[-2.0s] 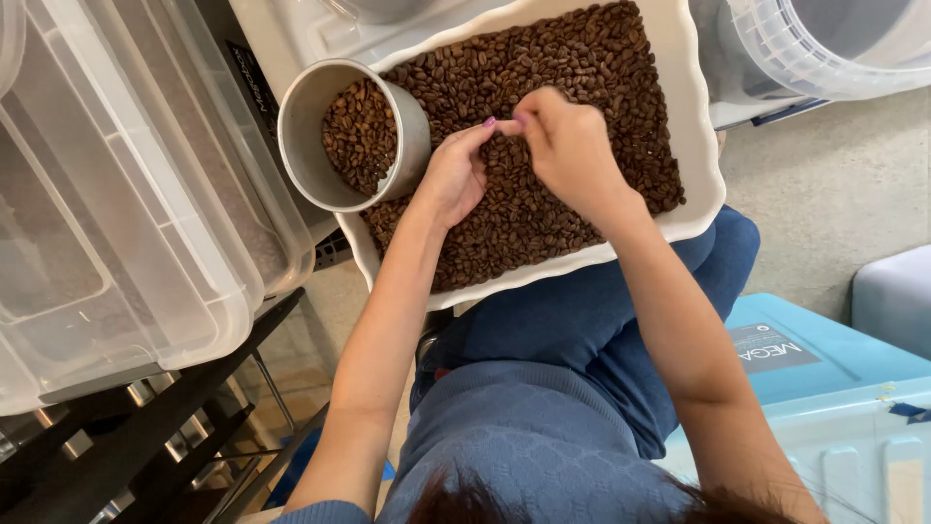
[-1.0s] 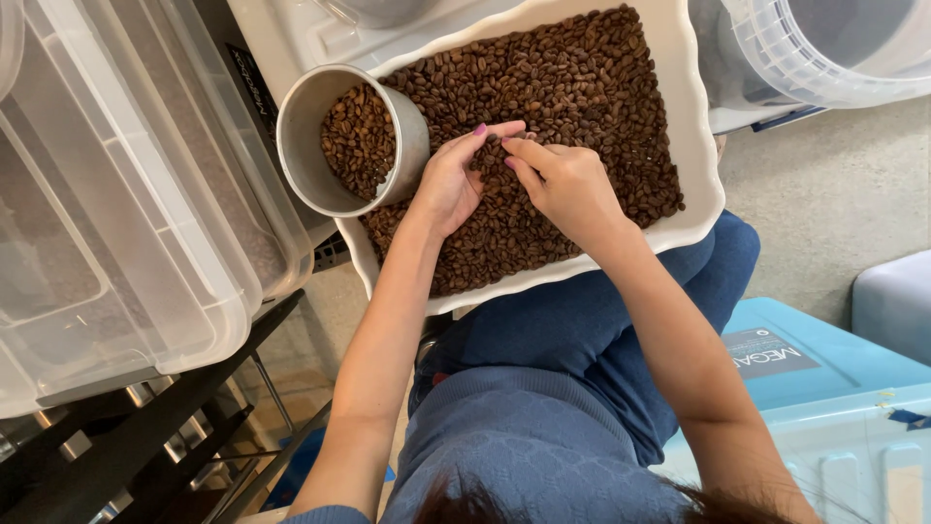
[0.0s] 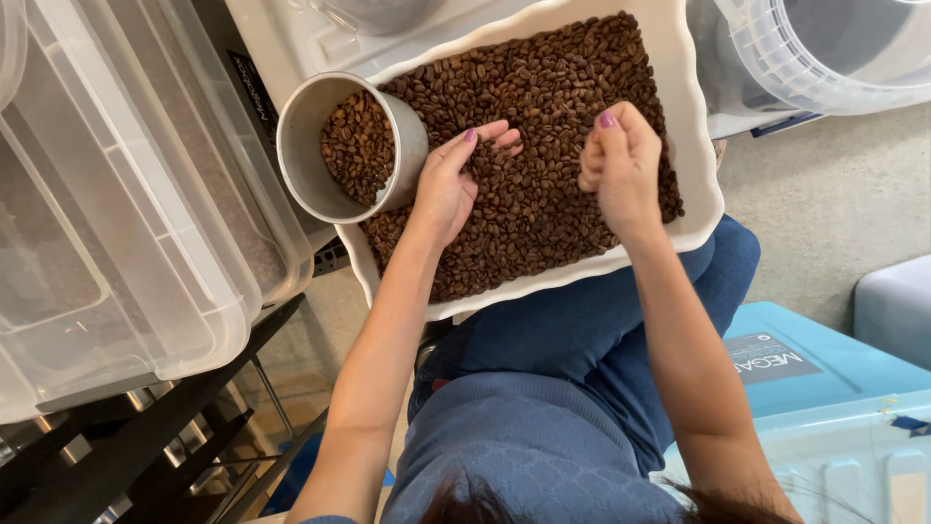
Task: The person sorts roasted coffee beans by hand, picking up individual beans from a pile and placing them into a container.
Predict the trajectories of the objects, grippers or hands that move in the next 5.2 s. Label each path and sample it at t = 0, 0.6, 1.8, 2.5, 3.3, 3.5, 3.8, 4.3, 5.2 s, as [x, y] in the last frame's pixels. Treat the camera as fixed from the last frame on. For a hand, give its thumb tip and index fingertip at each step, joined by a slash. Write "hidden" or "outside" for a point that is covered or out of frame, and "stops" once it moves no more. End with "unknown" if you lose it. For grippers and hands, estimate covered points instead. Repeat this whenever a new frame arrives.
left hand: [475, 129]/[502, 121] [476, 121]/[502, 105] [488, 126]/[507, 108] [489, 129]/[508, 111] [480, 153]/[502, 140] [479, 153]/[503, 141] [478, 154]/[503, 141] [470, 157]/[500, 153] [446, 209]/[451, 183]
right hand: [606, 123]/[589, 134] [574, 131]/[569, 105] [596, 178]/[586, 168] [570, 215]/[567, 203] [566, 224]/[546, 219] [541, 230]/[523, 222] [541, 226]/[532, 222] [592, 206]/[572, 221] [613, 180]/[603, 166]

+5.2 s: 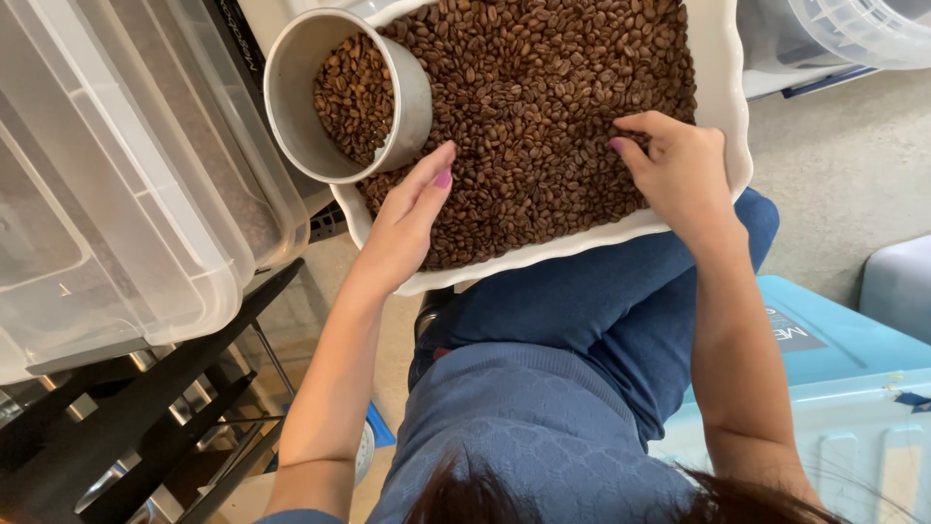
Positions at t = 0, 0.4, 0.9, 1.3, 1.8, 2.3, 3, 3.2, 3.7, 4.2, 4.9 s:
left hand: [448, 175]/[453, 147] [458, 147]/[459, 137] [459, 140]/[460, 131] [459, 138]/[461, 128] [458, 138]/[461, 128] [458, 138]/[459, 128] [455, 138]/[457, 128] [450, 138]/[453, 132] [444, 138]/[461, 134] [441, 154]/[468, 146] [456, 156]/[482, 133]
right hand: [629, 146]/[618, 130] [626, 144]/[611, 133] [576, 133]/[569, 121] [574, 123]/[568, 125] [583, 158]/[556, 168] [545, 162]/[537, 161] [566, 158]/[561, 166] [609, 156]/[590, 163] [559, 180]/[537, 186] [427, 170]/[395, 150] [330, 184]/[346, 160]

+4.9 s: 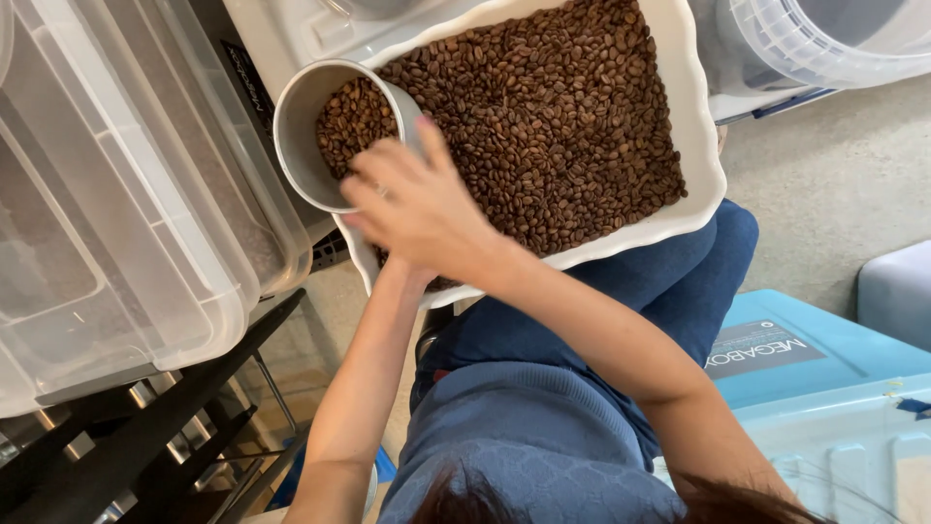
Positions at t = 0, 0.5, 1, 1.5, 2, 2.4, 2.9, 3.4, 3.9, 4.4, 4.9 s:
left hand: [455, 181]/[478, 160] [454, 186]/[464, 172] [456, 186]/[465, 173] [451, 177]/[451, 177] [443, 143]/[494, 145] [453, 144]/[490, 134] [462, 146]/[494, 146] stops
right hand: [339, 208]/[354, 186] [546, 98]/[537, 87] [531, 78]/[524, 85] [473, 82]/[463, 46] [560, 81]/[547, 68] [538, 122]/[520, 113] [552, 146]/[522, 119] [544, 182]/[529, 162] [551, 178]/[549, 170] [580, 128]/[570, 112] [600, 165]/[572, 162]

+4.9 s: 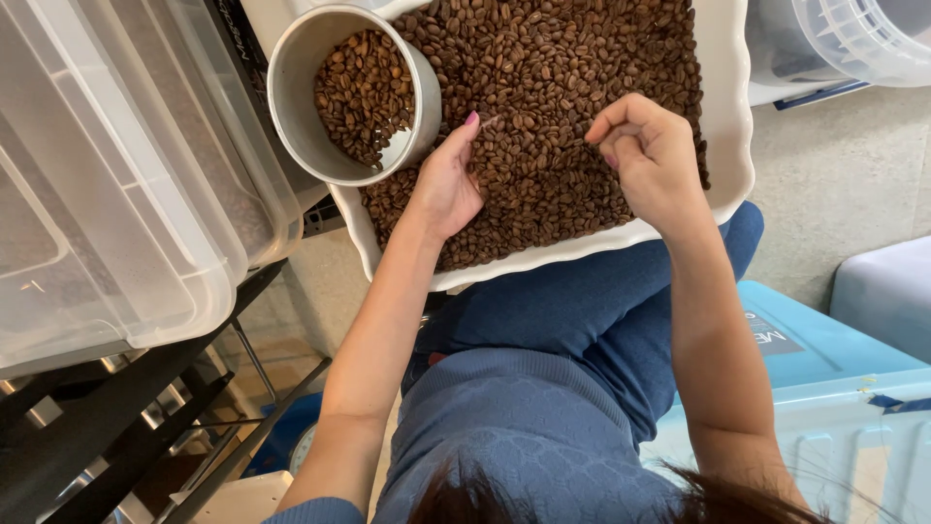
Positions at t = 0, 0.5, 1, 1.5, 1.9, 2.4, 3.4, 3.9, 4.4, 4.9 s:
left hand: [474, 121]/[507, 122] [481, 115]/[508, 115] [477, 115]/[502, 114] [473, 113]/[495, 115] [476, 112]/[485, 115] [477, 110]/[484, 119] [482, 111]/[495, 115] [475, 114]/[496, 117] [478, 121]/[491, 119] [481, 122]/[496, 125]
right hand: [622, 148]/[594, 143] [559, 167]/[539, 159] [600, 148]/[593, 126] [608, 136]/[601, 117] [557, 148]/[544, 135] [591, 136]/[576, 141] [546, 135]/[529, 137] [600, 134]/[569, 141] [518, 148]/[504, 134] [506, 134]/[499, 139]

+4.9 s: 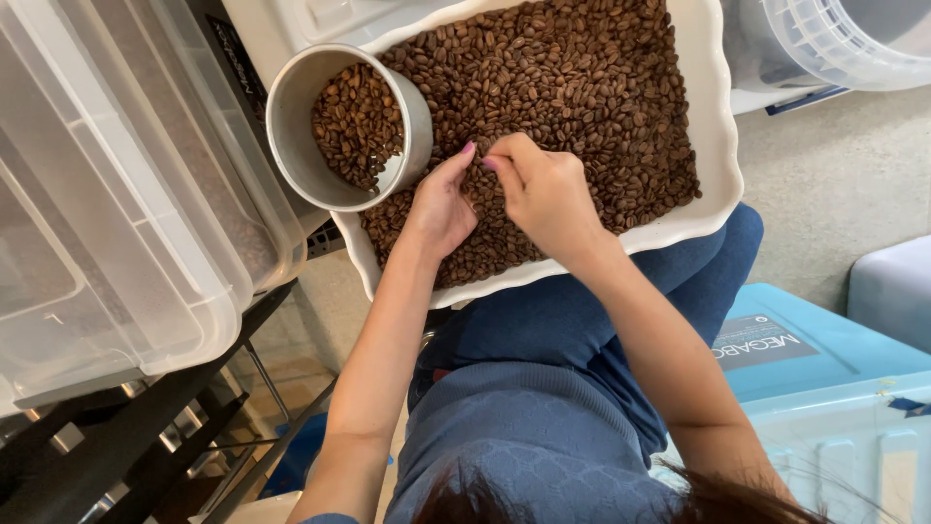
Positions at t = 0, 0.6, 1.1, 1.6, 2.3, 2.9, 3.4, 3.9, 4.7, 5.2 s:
handful of roasted coffee beans: hidden hidden hidden [538, 141] [514, 141] [511, 150] [510, 154] stops
left hand: [472, 142]/[487, 144] [467, 147]/[481, 138] [460, 125]/[476, 118] [468, 108]/[514, 105] [474, 125]/[503, 111] [475, 122]/[509, 110] [478, 119]/[519, 114] [480, 116]/[520, 111] [482, 120]/[526, 117] [483, 120]/[535, 116]
right hand: [493, 155]/[486, 159] [301, 198]/[280, 175] [659, 50]/[620, 38] [605, 76]/[547, 88] [540, 179]/[526, 151] [548, 148]/[547, 143] [637, 114]/[605, 103] [569, 153]/[551, 149] [540, 144]/[528, 142] [611, 144]/[592, 151]

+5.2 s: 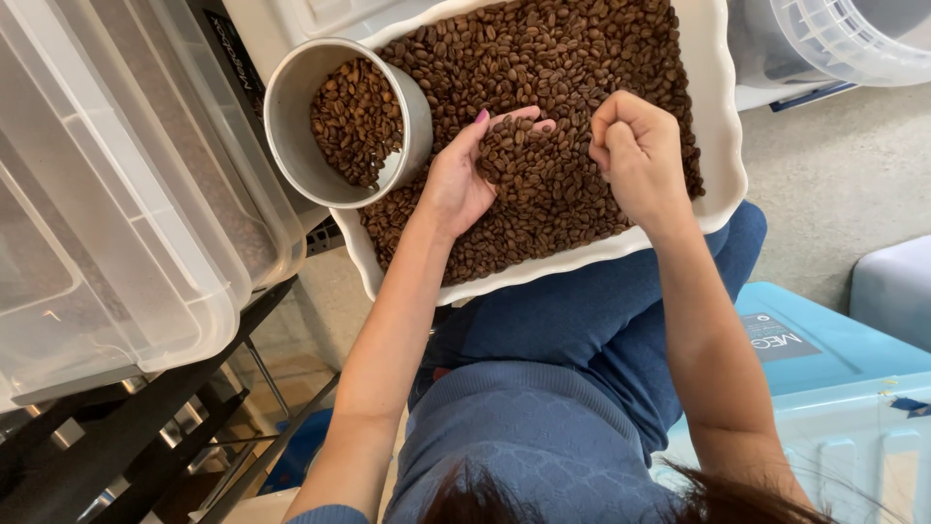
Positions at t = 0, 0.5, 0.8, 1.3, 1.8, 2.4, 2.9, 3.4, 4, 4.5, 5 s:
handful of roasted coffee beans: [511, 151] [507, 150] [485, 168] [493, 175] stops
left hand: [483, 112]/[536, 109] [478, 115]/[526, 107] [466, 140]/[498, 126] [470, 141]/[499, 132] [477, 140]/[511, 138] stops
right hand: [614, 137]/[595, 145] [585, 135]/[573, 130] [598, 167]/[584, 154] [604, 170]/[592, 158] [586, 194]/[572, 169] [542, 181]/[530, 169] [569, 160]/[561, 154] [592, 157]/[585, 145] [632, 185]/[630, 166] [619, 171]/[616, 159] [618, 170]/[610, 154]

